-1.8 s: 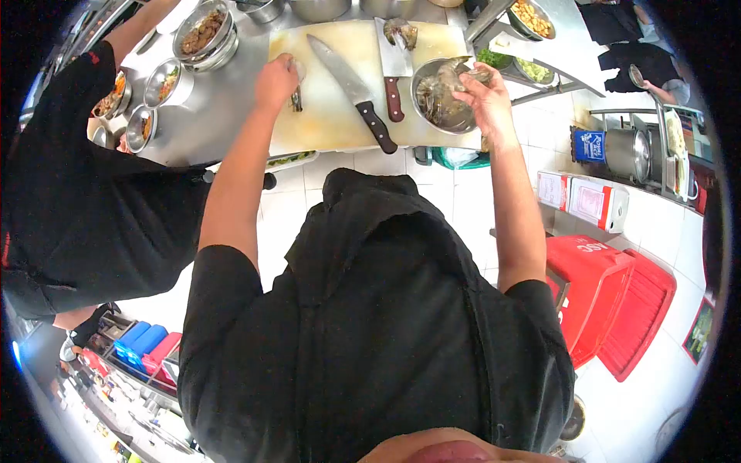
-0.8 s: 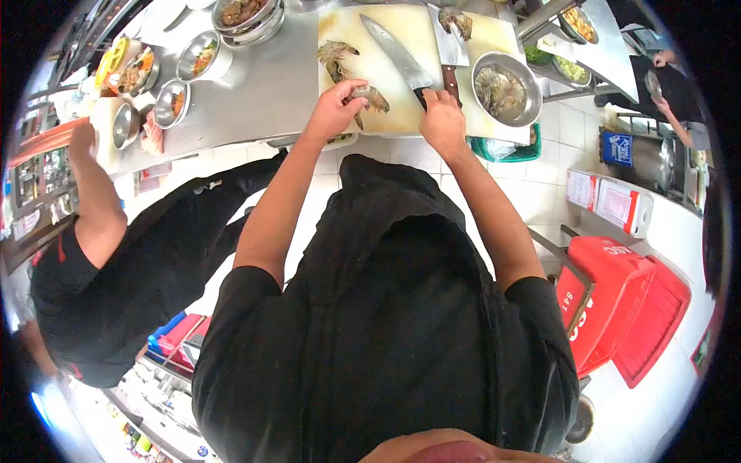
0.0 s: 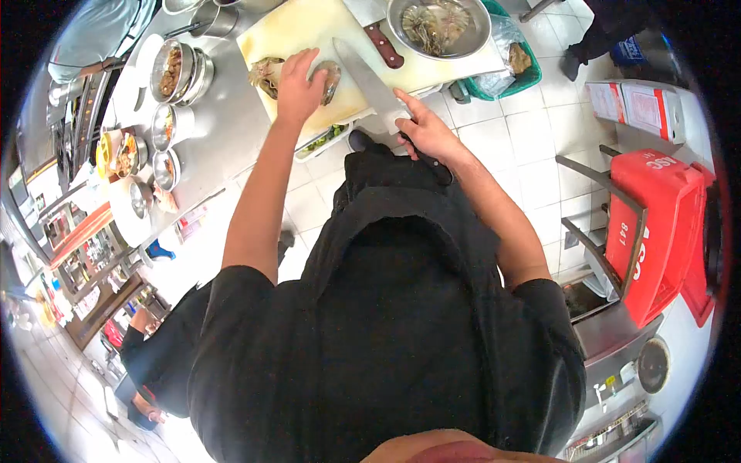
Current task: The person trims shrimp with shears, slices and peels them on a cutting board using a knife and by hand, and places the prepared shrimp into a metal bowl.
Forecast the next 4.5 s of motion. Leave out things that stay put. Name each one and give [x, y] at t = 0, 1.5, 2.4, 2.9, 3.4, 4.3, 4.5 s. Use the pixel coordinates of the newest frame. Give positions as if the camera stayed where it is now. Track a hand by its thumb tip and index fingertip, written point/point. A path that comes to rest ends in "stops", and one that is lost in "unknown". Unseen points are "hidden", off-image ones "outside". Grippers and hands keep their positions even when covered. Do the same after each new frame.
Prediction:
black-handled chef's knife: [384, 104] [374, 113] [375, 127] [376, 124] [380, 127] [408, 108] [346, 79]
raw shrimp: [330, 76] [333, 75] [328, 91] [329, 92] [336, 97] stops
left hand: [324, 70]/[320, 51] [334, 88]/[329, 69] [329, 104]/[322, 83] [328, 104]/[322, 84] [331, 110]/[327, 91] [331, 112]/[322, 90] [342, 111]/[332, 88]
right hand: [400, 122]/[394, 99] [386, 137]/[380, 104] [401, 150]/[386, 117] [404, 137]/[383, 106] [413, 147]/[394, 117] [445, 128]/[423, 92] [379, 94]/[365, 71]

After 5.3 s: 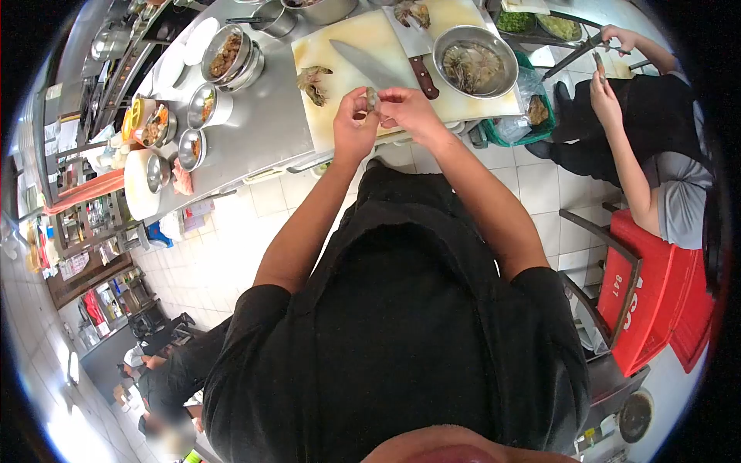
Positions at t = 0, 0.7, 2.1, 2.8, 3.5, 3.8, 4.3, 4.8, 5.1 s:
raw shrimp: [369, 102] [367, 78] [371, 76] [383, 85] [384, 90] [361, 93] [341, 90] stops
left hand: [377, 111]/[366, 91] [370, 83]/[360, 70] [369, 86]/[357, 70] [380, 85]/[366, 73] [377, 90]/[362, 79] [352, 90]/[339, 81] [341, 96]/[345, 86] [346, 104]/[351, 94] [346, 93]/[347, 79]
right hand: [378, 103]/[375, 101] [375, 87]/[379, 77] [385, 76]/[384, 73] [449, 115]/[449, 121] [417, 111]/[416, 105] [447, 107]/[444, 107] [487, 60]/[492, 57] [473, 62]/[483, 56] [466, 44]/[466, 47]

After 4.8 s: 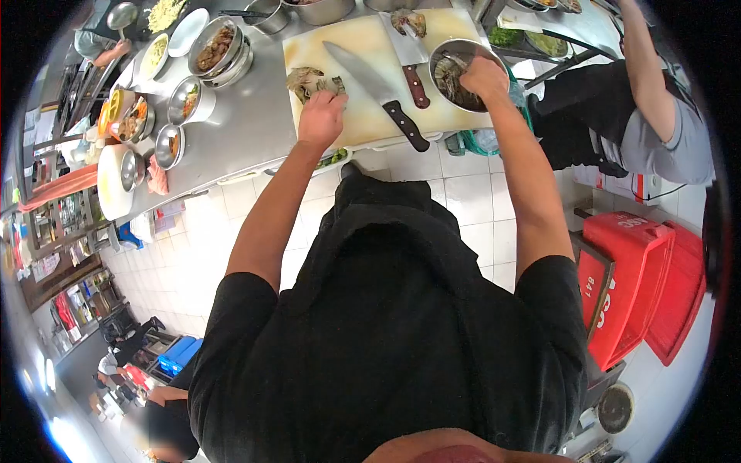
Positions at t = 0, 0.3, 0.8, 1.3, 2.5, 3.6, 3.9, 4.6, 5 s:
black-handled chef's knife: [377, 89] [377, 89] [377, 89] [377, 89] [423, 133] [420, 146] [423, 154] [420, 156] [417, 152]
round steel bowl: [465, 75] [465, 75] [466, 73] [465, 49] [499, 71] stops
raw shrimp: [459, 64] [468, 65] [348, 94] [341, 96] [386, 99] stops
left hand: [338, 108]/[345, 98] [341, 97]/[343, 83] [349, 96]/[349, 86] [341, 100]/[335, 84] [390, 109]/[385, 94] [386, 116]/[386, 96] stops
right hand: [467, 75]/[476, 70] [466, 59]/[465, 61] [428, 95]/[436, 85] [462, 83]/[466, 79] [435, 160]/[432, 147] [434, 180]/[435, 150] [431, 179]/[433, 152] [426, 181]/[428, 153] [421, 181]/[423, 150]

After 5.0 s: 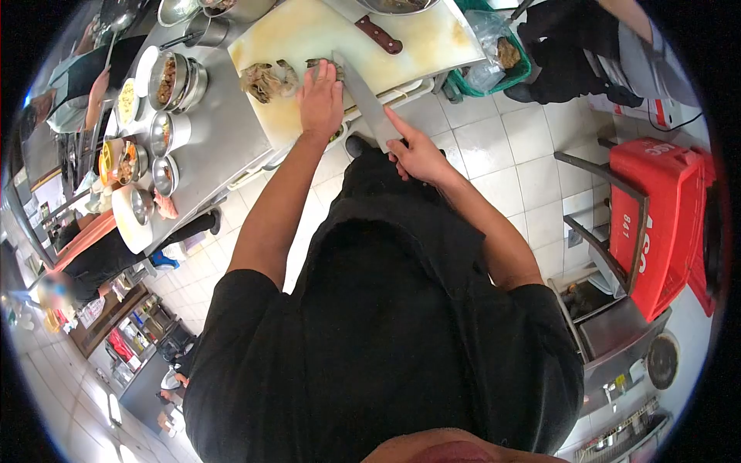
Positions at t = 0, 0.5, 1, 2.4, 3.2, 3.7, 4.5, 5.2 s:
black-handled chef's knife: [374, 115] [370, 108] [405, 131] [324, 47] [324, 47] [324, 47] [324, 47] [336, 48]
raw shrimp: [331, 68] [331, 69] [337, 72] [330, 80] [325, 78] [313, 77] [288, 68] [290, 65]
raw shrimp: hidden hidden hidden hidden hidden hidden outside [330, 75]
left hand: [339, 84]/[331, 65] [338, 84]/[331, 66] [340, 86]/[334, 66] [318, 91]/[312, 73] [302, 80]/[305, 71] [295, 77]/[291, 67] [289, 69]/[285, 60] [313, 72]/[308, 60]
right hand: [389, 144]/[386, 110] [385, 131]/[379, 100] [426, 149]/[410, 115] [329, 80]/[329, 79] [324, 74]/[326, 66] [319, 67]/[325, 59] outside [351, 70]/[361, 57]

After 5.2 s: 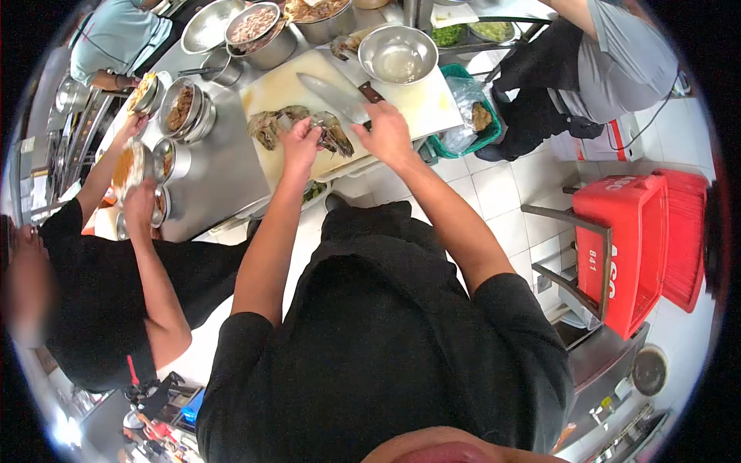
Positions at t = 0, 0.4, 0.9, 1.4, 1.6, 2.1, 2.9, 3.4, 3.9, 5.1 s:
black-handled chef's knife: [350, 108] [368, 124] [386, 152] [389, 162] [389, 161] [389, 164] [381, 153] [383, 159] [381, 155] [381, 152]
left hand: [319, 126]/[315, 115] [326, 127]/[323, 117] [343, 134]/[336, 118] [344, 134]/[337, 117] [344, 134]/[337, 117] [344, 135]/[337, 117] [344, 135]/[338, 117] [343, 135]/[337, 116] [343, 135]/[336, 116] [341, 146]/[335, 126]
right hand: [354, 128]/[363, 118] [382, 145]/[384, 131] [395, 177]/[390, 159] [397, 186]/[394, 158] [396, 186]/[393, 159] [397, 190]/[394, 161] [388, 180]/[385, 153] [388, 183]/[384, 153] [387, 174]/[379, 145] [395, 169]/[380, 142]

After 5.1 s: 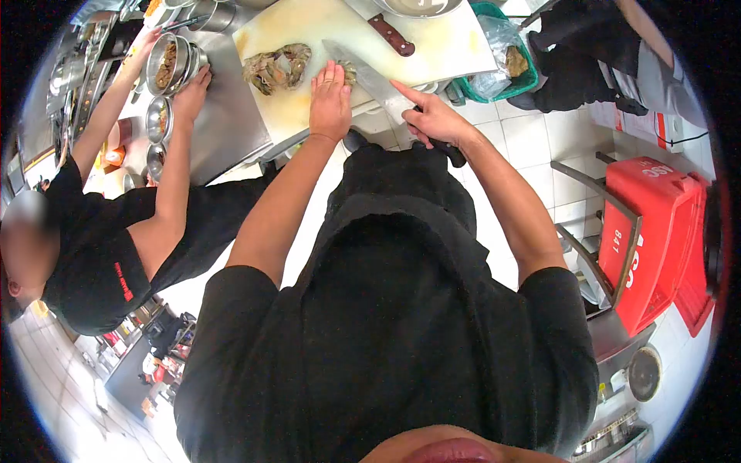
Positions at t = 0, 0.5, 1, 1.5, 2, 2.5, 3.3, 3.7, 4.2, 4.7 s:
black-handled chef's knife: [393, 100] [390, 103] [389, 121] [385, 100] [380, 95] [389, 103] [408, 142] [363, 53] [352, 51] [352, 51]
raw shrimp: [347, 74] [347, 76] [346, 86] [347, 83] [346, 82] [347, 83] [342, 83] [341, 88] [334, 85] [324, 86]
left hand: [348, 88]/[340, 66] [345, 87]/[338, 66] [341, 100]/[335, 79] [343, 100]/[338, 80] [342, 99]/[337, 79] [342, 100]/[337, 79] [341, 99]/[334, 78] [346, 105]/[333, 83] [342, 104]/[330, 80] [323, 92]/[309, 72]
right hand: [411, 119]/[394, 85] [403, 122]/[390, 86] [403, 148]/[396, 109] [413, 121]/[396, 90] [411, 115]/[393, 85] [411, 120]/[392, 87] [433, 152]/[417, 114] [383, 79]/[373, 55] [338, 84]/[347, 78] [326, 87]/[330, 78]

